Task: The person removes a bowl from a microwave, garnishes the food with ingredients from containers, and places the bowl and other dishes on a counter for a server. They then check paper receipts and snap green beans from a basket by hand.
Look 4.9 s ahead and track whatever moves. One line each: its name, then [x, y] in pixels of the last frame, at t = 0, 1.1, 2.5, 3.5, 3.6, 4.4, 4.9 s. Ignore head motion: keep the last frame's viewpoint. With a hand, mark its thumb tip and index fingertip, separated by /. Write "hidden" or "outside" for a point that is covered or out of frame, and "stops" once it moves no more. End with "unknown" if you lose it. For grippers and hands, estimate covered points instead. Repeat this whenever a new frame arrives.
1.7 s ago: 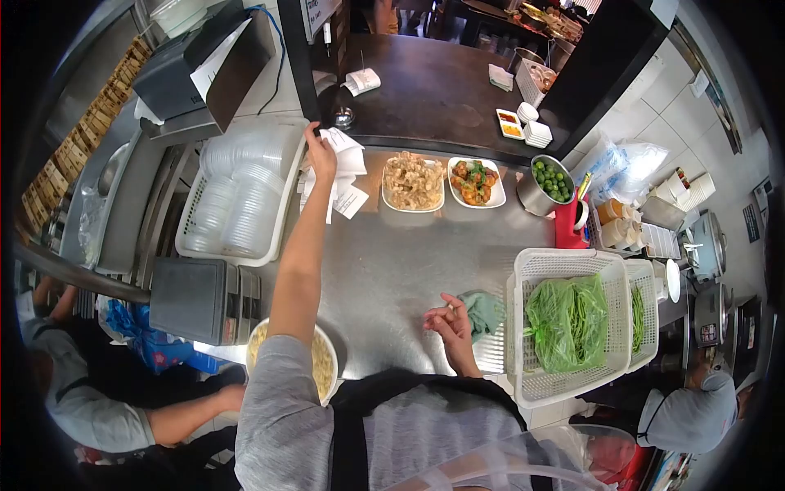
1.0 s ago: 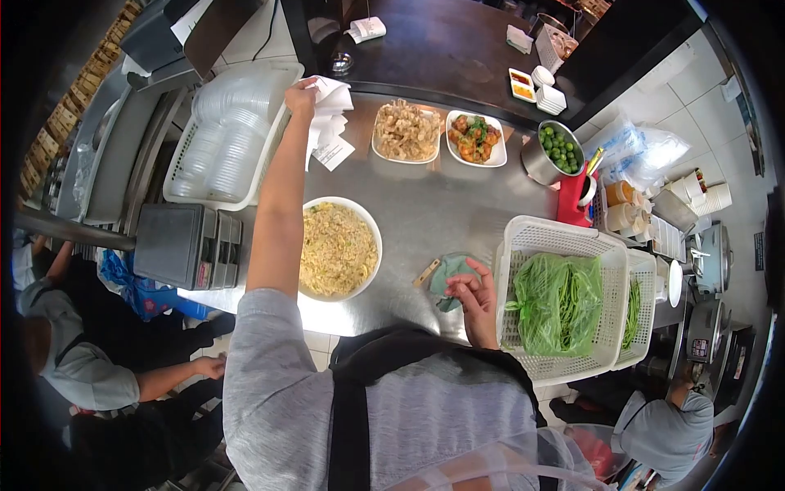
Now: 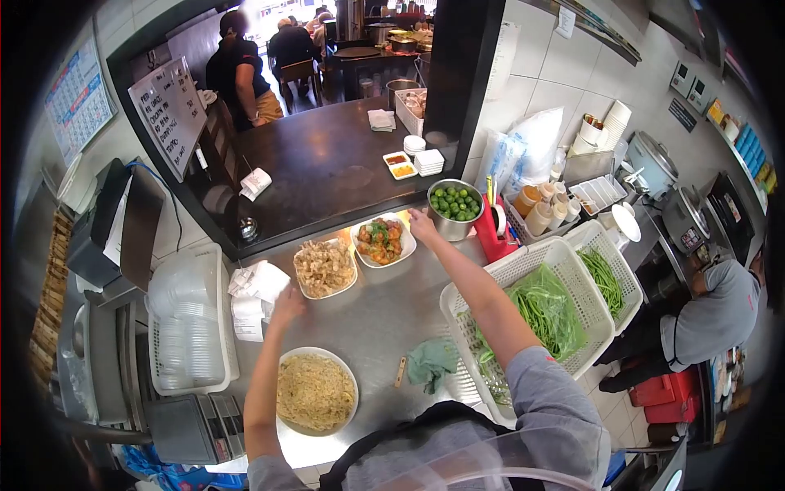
white plate of pale fried pieces: [325, 266] [325, 266] [313, 243] [298, 185] [297, 184] [291, 118] [291, 118]
white plate of orange glazed food: [381, 241] [384, 247] [344, 181] [342, 173] [303, 136] stops
wooden clothespin: [400, 371] [400, 371] [400, 371] [400, 371] [400, 371] [392, 341] [348, 293]
left hand: [299, 292]/[298, 287] [331, 201]/[324, 208] [298, 262]/[296, 253] [288, 208]/[288, 204] [291, 205]/[284, 207] [265, 414]/[259, 402] [281, 418]/[283, 409]
right hand: [411, 217]/[408, 209] [400, 224]/[401, 229] [380, 184]/[383, 178] [352, 183]/[349, 185] [351, 189]/[351, 190] [404, 348]/[404, 342] [401, 350]/[405, 338]

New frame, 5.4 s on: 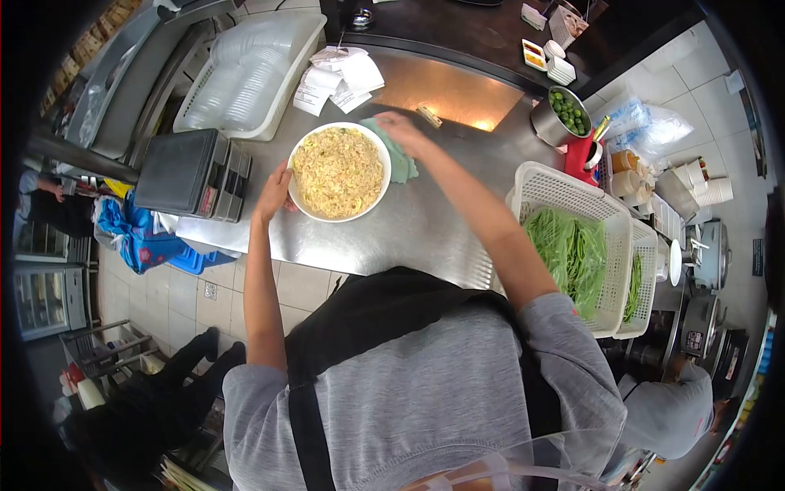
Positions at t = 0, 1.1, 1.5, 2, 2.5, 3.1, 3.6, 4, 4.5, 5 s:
white bowl of fried rice: [339, 172] [374, 161] [397, 133] [458, 37] [469, 23] stops
wooden clothespin: [428, 115] [428, 115] [428, 115] [428, 115] [428, 115] [428, 115] [428, 115] [428, 115] [433, 141] [359, 88]
green cloth: [395, 152] [395, 234] [417, 222] [416, 214] [414, 215] [415, 219] [416, 209] [418, 213] [417, 217] [416, 220]
single printed receipt: hidden hidden hidden hidden hidden hidden [394, 29] [402, 15] stops
left hand: [289, 170]/[295, 161] [355, 200]/[350, 183] [374, 167]/[364, 145] [451, 50]/[443, 41] [482, 6]/outside unknown
right hand: [376, 122]/[375, 122] [416, 202]/[409, 201] [436, 201]/[439, 186] [439, 200]/[440, 185] [438, 201]/[437, 187] [439, 201]/[439, 188] [437, 201]/[439, 185] [440, 199]/[442, 183] [440, 198]/[444, 183] [348, 97]/[340, 87]

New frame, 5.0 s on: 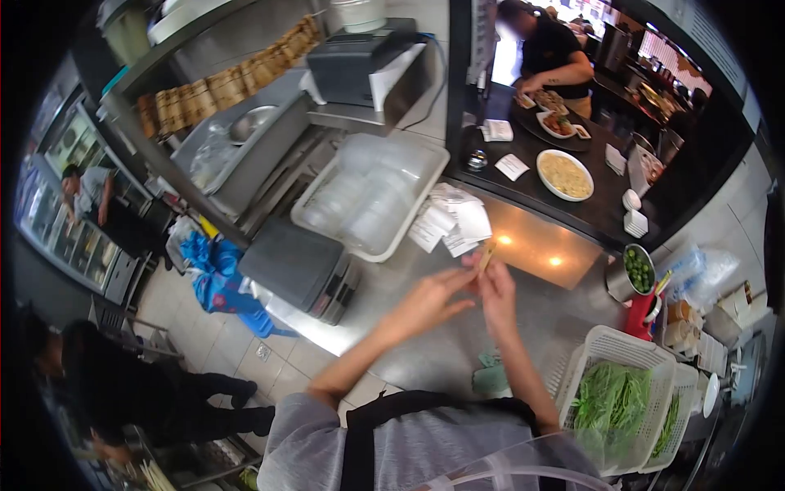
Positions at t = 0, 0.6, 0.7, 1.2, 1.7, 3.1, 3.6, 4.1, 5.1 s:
wooden clothespin: [485, 258] [240, 126] [232, 122] [200, 109] [191, 109] hidden hidden hidden hidden
left hand: [471, 299]/[474, 277] [189, 93]/[185, 78] [183, 94]/[183, 78] [174, 102]/[180, 89] [169, 105]/[180, 83] [623, 363]/[640, 381] [607, 386]/[611, 368] [529, 394]/[539, 377] [599, 427]/[605, 412]
right hand: [478, 269]/[472, 256] [249, 139]/[242, 144] [240, 137]/[235, 141] [209, 117]/[200, 123] [196, 112]/[188, 121] [320, 424]/[291, 427] [648, 404]/[645, 402] [627, 420]/[628, 414] [626, 385]/[631, 383]

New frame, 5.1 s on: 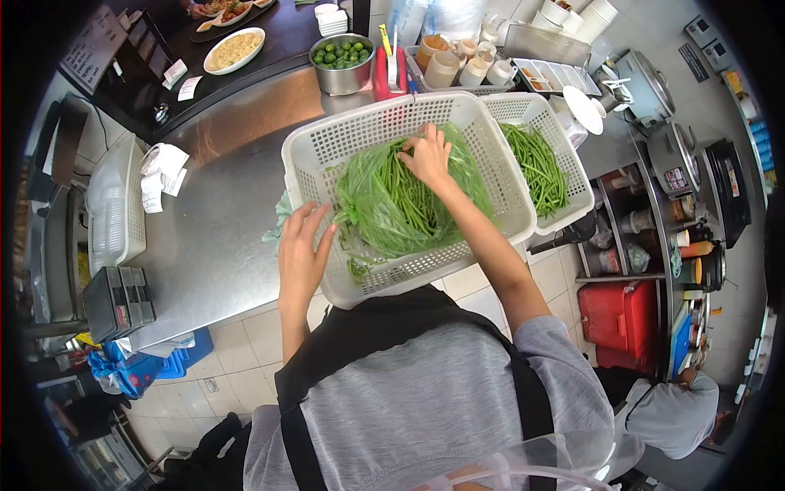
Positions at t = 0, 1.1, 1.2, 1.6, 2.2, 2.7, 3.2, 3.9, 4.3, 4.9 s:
green cloth: [278, 218] [278, 218] [278, 218] [278, 218] [278, 218] [278, 218] [278, 218] [292, 221] [294, 228] [260, 376]
dark green bean scrap: hidden [404, 152] [385, 155] [182, 324] hidden hidden hidden hidden hidden hidden
left hand: [333, 228]/[325, 207] [363, 195]/[361, 172] [331, 225]/[327, 202] [217, 391]/[205, 380] [203, 467]/[197, 465] [166, 471]/[164, 470] [156, 454]/[149, 449] [201, 429]/[197, 414] [259, 273]/[260, 257] [255, 363]/[251, 361]
right hand: [403, 157]/[408, 151] [420, 153]/[416, 145] [397, 150]/[392, 142] [181, 312]/[175, 310] [142, 415]/[141, 413] [86, 414]/[84, 411] [178, 399]/[177, 394] [254, 278]/[252, 259] [305, 279]/[294, 255] [411, 338]/[409, 328]

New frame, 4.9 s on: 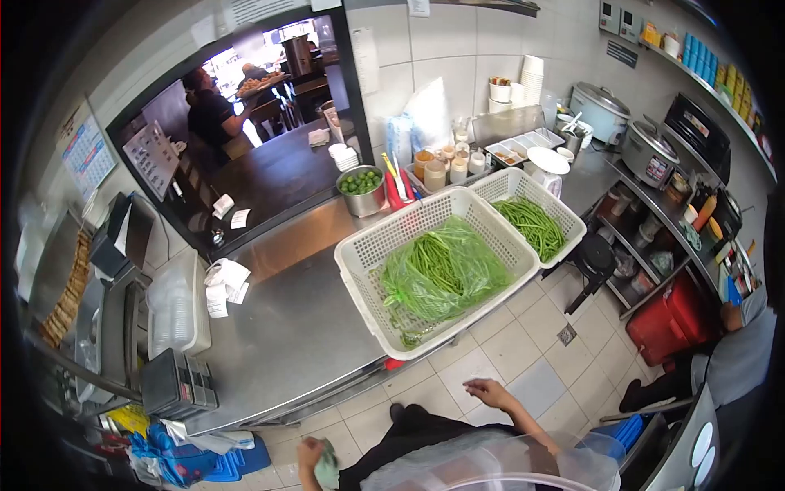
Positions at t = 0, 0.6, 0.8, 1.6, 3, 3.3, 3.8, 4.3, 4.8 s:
green cloth: [326, 465] [320, 343] [327, 345] [317, 333] stops
left hand: [322, 445]/[318, 444] [300, 335]/[303, 326] [305, 322]/[309, 311] [368, 301]/[346, 300] [380, 292]/[353, 285] [432, 252]/[431, 243] [423, 251]/[423, 246] [439, 251]/[440, 246] [411, 244]/[410, 246]
right hand: [468, 390]/[464, 384] [363, 314]/[343, 287] [324, 319]/[320, 309] [423, 74]/[416, 70] [376, 76]/[366, 77] [443, 237]/[438, 241] [420, 245]/[423, 239] [453, 251]/[455, 251] [438, 253]/[439, 256]

